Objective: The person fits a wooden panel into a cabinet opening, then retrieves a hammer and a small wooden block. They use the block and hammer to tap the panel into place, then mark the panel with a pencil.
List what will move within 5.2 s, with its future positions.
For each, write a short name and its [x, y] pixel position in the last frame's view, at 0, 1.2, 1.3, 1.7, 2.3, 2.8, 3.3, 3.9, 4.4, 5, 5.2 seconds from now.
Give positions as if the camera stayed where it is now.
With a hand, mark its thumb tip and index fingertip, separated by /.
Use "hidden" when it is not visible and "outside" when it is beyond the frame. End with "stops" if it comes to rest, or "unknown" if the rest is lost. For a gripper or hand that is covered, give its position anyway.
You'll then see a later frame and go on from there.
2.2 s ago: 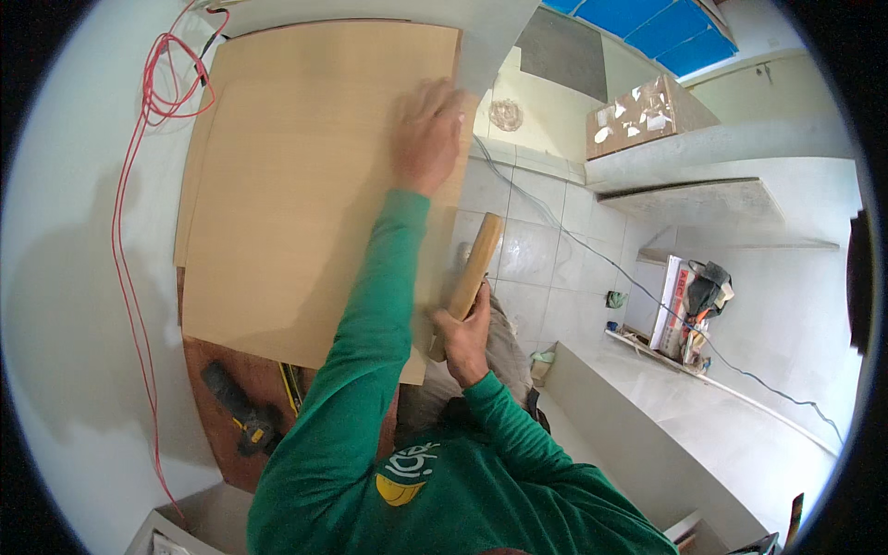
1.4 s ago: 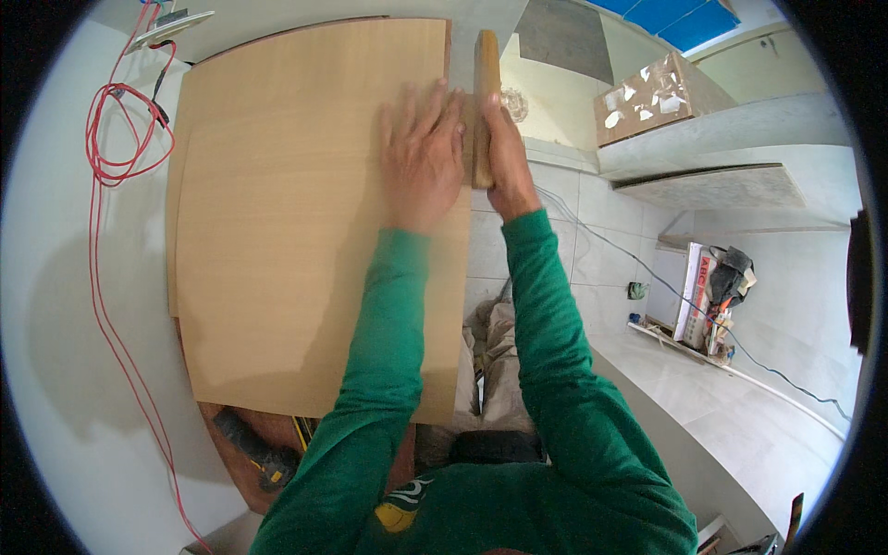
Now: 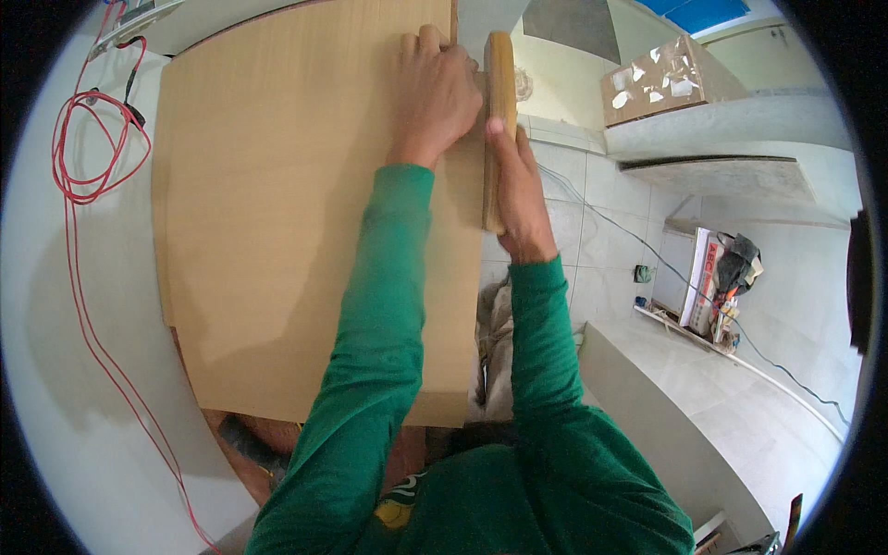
wooden sanding block: [498, 128] [487, 283] [483, 343] [498, 85] [486, 341] [497, 91] [493, 245] [502, 125] [497, 159] [496, 265] [497, 101]
light wood veneer panel: [319, 194] [317, 202] [318, 203] [316, 195] [321, 209] [317, 198] [319, 213] [315, 202] [321, 211] [314, 209] [317, 202]
right hand: [495, 120]/[480, 131] [477, 292]/[500, 268] [471, 350]/[491, 318] [500, 76]/[479, 91] [470, 359]/[491, 323] [502, 79]/[481, 95] [482, 250]/[487, 237] [504, 121]/[487, 132] [494, 151]/[483, 156] [498, 270]/[494, 261] [504, 90]/[481, 107]

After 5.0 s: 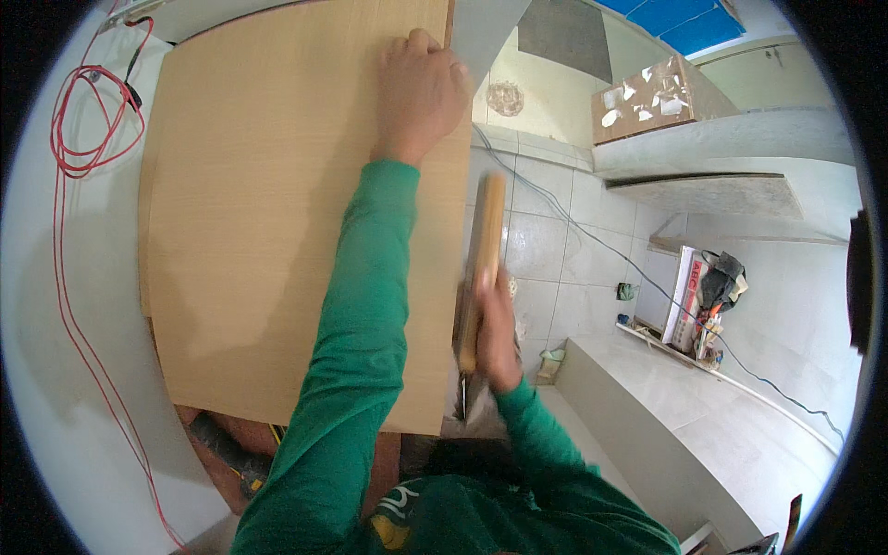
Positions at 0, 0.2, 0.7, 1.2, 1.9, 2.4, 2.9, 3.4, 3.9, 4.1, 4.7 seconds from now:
wooden sanding block: [481, 272] [493, 107] [491, 131] [466, 400] [493, 79] [479, 306] [486, 294] [494, 74] [486, 242] [496, 88] [490, 214]
light wood veneer panel: [302, 203] [306, 196] [305, 207] [303, 208] [305, 203] [303, 229] [300, 208] [300, 208] [301, 216] [303, 211] [300, 226]
right hand: [483, 276]/[479, 268] [500, 97]/[476, 113] [490, 120]/[474, 123] [463, 399]/[466, 371] [495, 65]/[475, 79] [465, 320]/[474, 287] [484, 304]/[490, 281] [496, 62]/[473, 71] [481, 218]/[481, 207] [499, 82]/[476, 86] [485, 212]/[477, 201]

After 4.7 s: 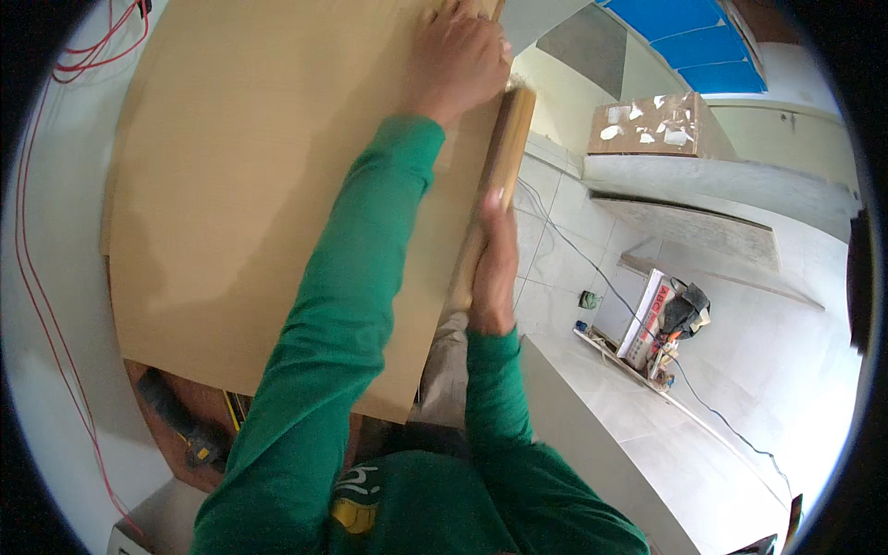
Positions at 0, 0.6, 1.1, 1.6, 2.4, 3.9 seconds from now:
wooden sanding block: [493, 197] [504, 323] [462, 292] [496, 264] [461, 289] [433, 348]
light wood veneer panel: [286, 173] [284, 250] [285, 201] [302, 142] [299, 194] [280, 174]
left hand: [504, 47]/[489, 44] [443, 196]/[445, 148] [435, 259]/[446, 207] [453, 219]/[465, 162] [448, 227]/[469, 179] [447, 191]/[460, 140]
right hand: [492, 193]/[479, 181] [504, 328]/[492, 323] [465, 301]/[455, 291] [501, 263]/[484, 258] [454, 297]/[451, 275] [438, 351]/[459, 295]

